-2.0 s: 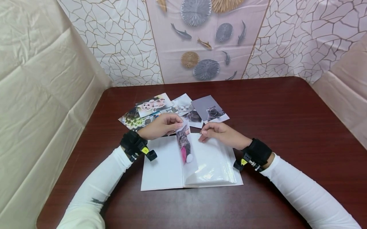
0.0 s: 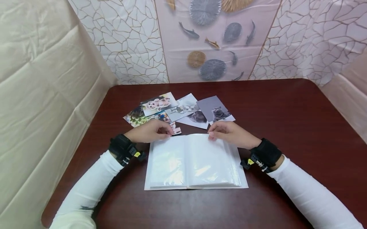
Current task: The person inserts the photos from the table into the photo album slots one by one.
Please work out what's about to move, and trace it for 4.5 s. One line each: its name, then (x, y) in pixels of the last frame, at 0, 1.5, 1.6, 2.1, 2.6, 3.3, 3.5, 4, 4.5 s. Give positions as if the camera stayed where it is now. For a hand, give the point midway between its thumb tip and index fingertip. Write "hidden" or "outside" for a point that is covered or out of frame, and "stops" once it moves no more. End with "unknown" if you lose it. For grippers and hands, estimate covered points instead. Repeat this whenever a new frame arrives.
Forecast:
gray cat photo: (215, 111) (215, 111) (215, 111) (212, 112) (212, 112) (215, 108) (216, 104) (209, 101) (197, 110)
right hand: (213, 135) (211, 104) (212, 103) (215, 101) (215, 101) (223, 96) (225, 92) (222, 90) (211, 101)

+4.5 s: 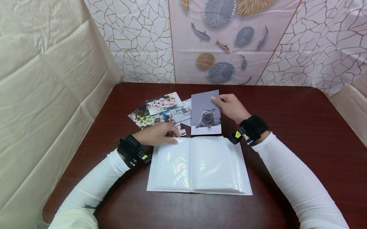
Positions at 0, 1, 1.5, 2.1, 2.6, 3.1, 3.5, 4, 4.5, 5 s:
gray cat photo: (206, 113) (192, 113) (191, 116) (193, 116) (191, 115) (187, 111) (182, 110) (181, 112) (183, 114) (184, 115)
left hand: (182, 140) (176, 137) (175, 137) (178, 137) (177, 136) (173, 136) (169, 136) stops
right hand: (219, 104) (206, 105) (205, 108) (208, 108) (206, 108) (204, 108) (200, 109) (198, 112) (201, 114) (202, 115)

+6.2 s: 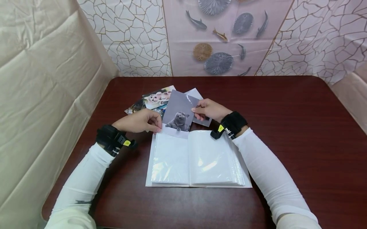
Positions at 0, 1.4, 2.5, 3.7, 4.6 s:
gray cat photo: (179, 114) (177, 118) (176, 126) (175, 135) (175, 140)
left hand: (165, 130) (166, 129) (170, 117) (170, 121) (171, 124)
right hand: (198, 112) (192, 103) (189, 109) (188, 115) (188, 119)

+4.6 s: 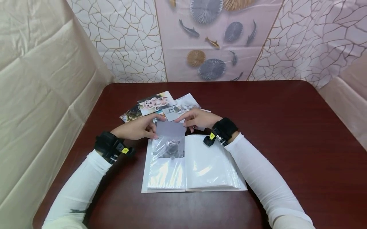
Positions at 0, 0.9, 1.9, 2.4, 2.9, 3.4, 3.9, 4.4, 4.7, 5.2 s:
gray cat photo: (170, 144) (170, 148) (170, 151) (169, 153) (169, 156) (168, 159) (168, 161) stops
left hand: (166, 129) (166, 131) (165, 133) (165, 134) (165, 135) (165, 136) (164, 137) (163, 139) (162, 136) (153, 125)
right hand: (183, 123) (184, 125) (185, 127) (184, 127) (184, 128) (184, 128) (184, 127) (188, 125) (190, 126) (194, 129)

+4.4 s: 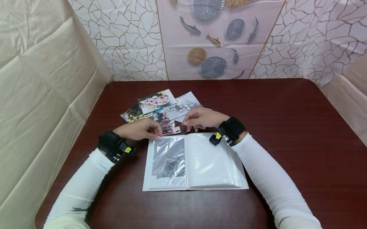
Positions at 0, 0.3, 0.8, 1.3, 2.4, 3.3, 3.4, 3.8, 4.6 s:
pink and white kitten photo: (158, 101) (158, 101) (158, 101) (158, 101) (159, 100) (154, 92) (156, 92) (167, 96) (179, 104)
left hand: (164, 137) (163, 135) (154, 124) (148, 118) (147, 112) (144, 102) (145, 101) (155, 102) (165, 109)
right hand: (189, 124) (191, 125) (195, 128) (204, 133) (211, 134) stops

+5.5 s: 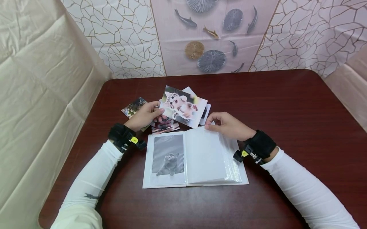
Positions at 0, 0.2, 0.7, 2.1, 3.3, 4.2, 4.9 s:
pink and white kitten photo: (183, 107) (184, 107) (186, 108) (187, 110) stops
left hand: (168, 111) (168, 112) (168, 111) (169, 111) (180, 104) (182, 103) (181, 101)
right hand: (210, 128) (210, 127) (211, 127) (208, 116) (208, 119) stops

